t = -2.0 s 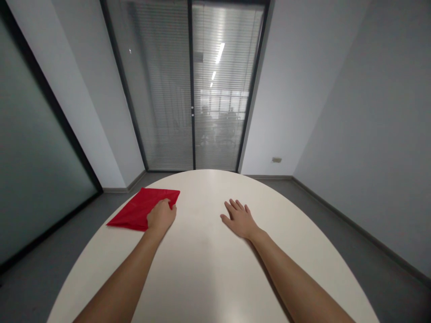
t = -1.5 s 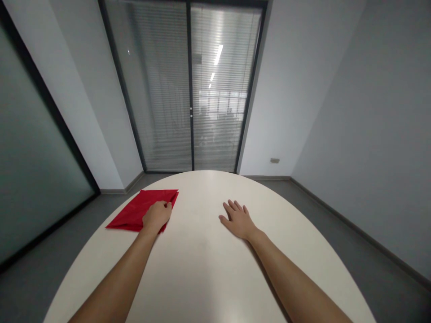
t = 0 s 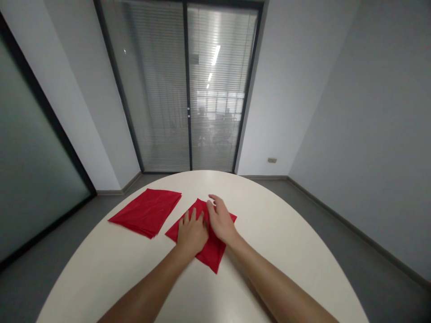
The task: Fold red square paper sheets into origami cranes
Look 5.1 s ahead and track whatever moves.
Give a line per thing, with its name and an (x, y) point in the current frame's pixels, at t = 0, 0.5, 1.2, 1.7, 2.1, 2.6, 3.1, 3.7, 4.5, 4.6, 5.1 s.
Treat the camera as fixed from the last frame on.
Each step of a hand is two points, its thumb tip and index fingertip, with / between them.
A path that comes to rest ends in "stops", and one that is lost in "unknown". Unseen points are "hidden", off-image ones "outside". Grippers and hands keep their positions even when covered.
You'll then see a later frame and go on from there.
red square paper sheet: (204, 233) (210, 227) (206, 226) (213, 224) (214, 222) (217, 219) (218, 218) (218, 217) (217, 216) (216, 213) (217, 210)
left hand: (203, 222)/(202, 213) (204, 222)/(204, 210) (200, 220)/(199, 207) (199, 217)/(196, 206) (205, 219)/(208, 207) (215, 230)/(217, 220) (215, 228)/(215, 213) (216, 227)/(215, 215) (215, 226)/(217, 216) (215, 224)/(216, 216) (215, 228)/(216, 217)
right hand: (212, 201)/(210, 195) (209, 219)/(210, 206) (209, 219)/(214, 206) (215, 219)/(221, 205) (219, 230)/(218, 214) (222, 222)/(220, 211) (220, 226)/(221, 208) (222, 224)/(222, 208) (221, 225)/(221, 208) (221, 226)/(220, 209) (223, 233)/(219, 216)

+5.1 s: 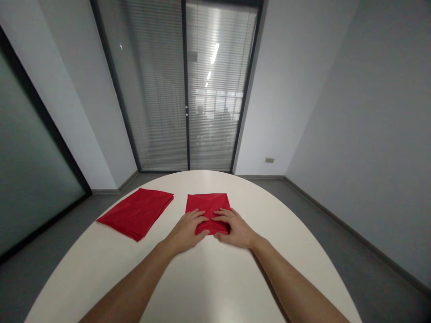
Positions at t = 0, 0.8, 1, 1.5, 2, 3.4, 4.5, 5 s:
left hand: (208, 231)/(209, 219) (200, 227)/(207, 223) (195, 226)/(202, 222) (194, 213)/(195, 211) (191, 213)/(191, 204) (208, 231)/(205, 215) (204, 225)/(205, 217) (207, 228)/(208, 224)
right hand: (215, 236)/(212, 218) (225, 225)/(220, 221) (227, 215)/(225, 218) (229, 212)/(227, 210) (231, 211)/(230, 204) (212, 227)/(214, 212) (215, 232)/(216, 212) (216, 230)/(216, 213)

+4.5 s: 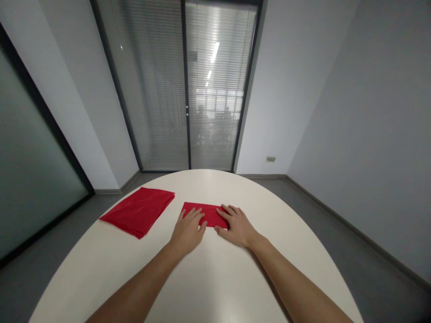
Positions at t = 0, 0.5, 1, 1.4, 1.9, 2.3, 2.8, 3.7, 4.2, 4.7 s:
red square paper sheet: (207, 215) (203, 213) (203, 213) (203, 210) (206, 210) (214, 207) (211, 218) (214, 222) (215, 221) (212, 218)
left hand: (205, 222)/(206, 214) (208, 225)/(209, 221) (205, 222)/(208, 224) (202, 217)/(205, 220) (201, 216)/(202, 217) (201, 210)/(201, 206) (204, 206)/(203, 204) (212, 231)/(214, 217) (211, 232)/(214, 218) (215, 232)/(214, 217)
right hand: (216, 228)/(217, 209) (217, 227)/(217, 210) (215, 227)/(216, 209) (221, 215)/(219, 217) (222, 211)/(221, 213) (228, 201)/(225, 203) (232, 198)/(230, 200) (213, 224)/(210, 211) (224, 216)/(225, 205) (221, 219)/(224, 203)

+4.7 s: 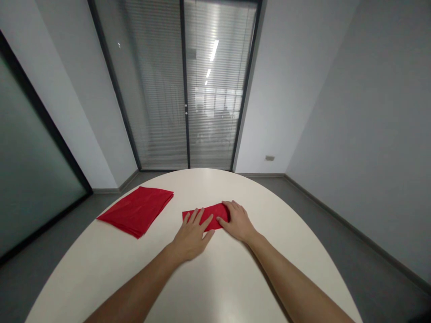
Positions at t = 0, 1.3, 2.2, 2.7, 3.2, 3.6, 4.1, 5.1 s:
red square paper sheet: (210, 217) (201, 219) (207, 219) (208, 220) (204, 211) (206, 210) (206, 218) (213, 220)
left hand: (214, 231)/(212, 216) (205, 227)/(208, 213) (205, 229)/(208, 214) (208, 230)/(208, 212) (199, 209)/(202, 204) (203, 218)/(210, 219) (210, 230)/(215, 228) (210, 233)/(215, 225)
right hand: (220, 218)/(222, 202) (210, 225)/(207, 210) (219, 215)/(219, 209) (223, 215)/(220, 213) (224, 206)/(221, 206) (227, 210)/(221, 210) (214, 221)/(208, 212) (226, 212)/(223, 206)

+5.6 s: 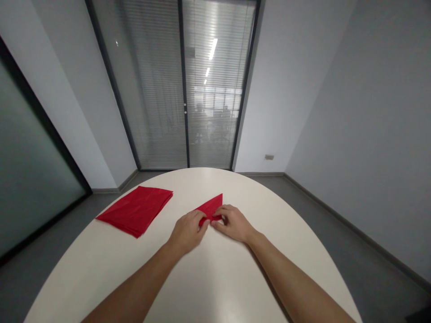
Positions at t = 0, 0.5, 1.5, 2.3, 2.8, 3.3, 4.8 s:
red square paper sheet: (210, 210) (210, 210) (209, 218) (206, 218) (207, 215) (211, 222) (208, 219)
left hand: (207, 220)/(207, 221) (200, 215)/(201, 209) (206, 222)/(208, 215) (196, 217)/(188, 206) (204, 221)/(206, 216) (198, 224)/(209, 220) (203, 225)/(211, 216)
right hand: (214, 222)/(212, 219) (215, 215)/(218, 223) (216, 225)/(209, 228) (212, 232)/(205, 218) (211, 225)/(207, 217) (220, 221)/(207, 215) (215, 222)/(208, 220)

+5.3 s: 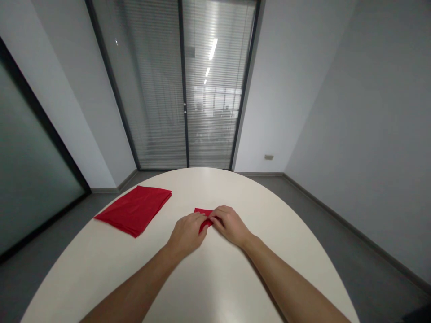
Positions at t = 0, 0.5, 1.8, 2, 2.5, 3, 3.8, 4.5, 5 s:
left hand: (206, 224)/(210, 219) (203, 221)/(207, 221) (190, 210)/(195, 208) (188, 208)/(193, 205) (203, 222)/(211, 216) (208, 232)/(213, 217) (204, 225)/(211, 216) (202, 223)/(206, 211) (200, 221)/(204, 210)
right hand: (211, 218)/(209, 220) (214, 220)/(209, 219) (217, 223)/(206, 204) (214, 228)/(204, 205) (215, 226)/(209, 215) (216, 220)/(209, 213) (212, 224)/(208, 211) (211, 226)/(209, 215) (209, 224)/(206, 213)

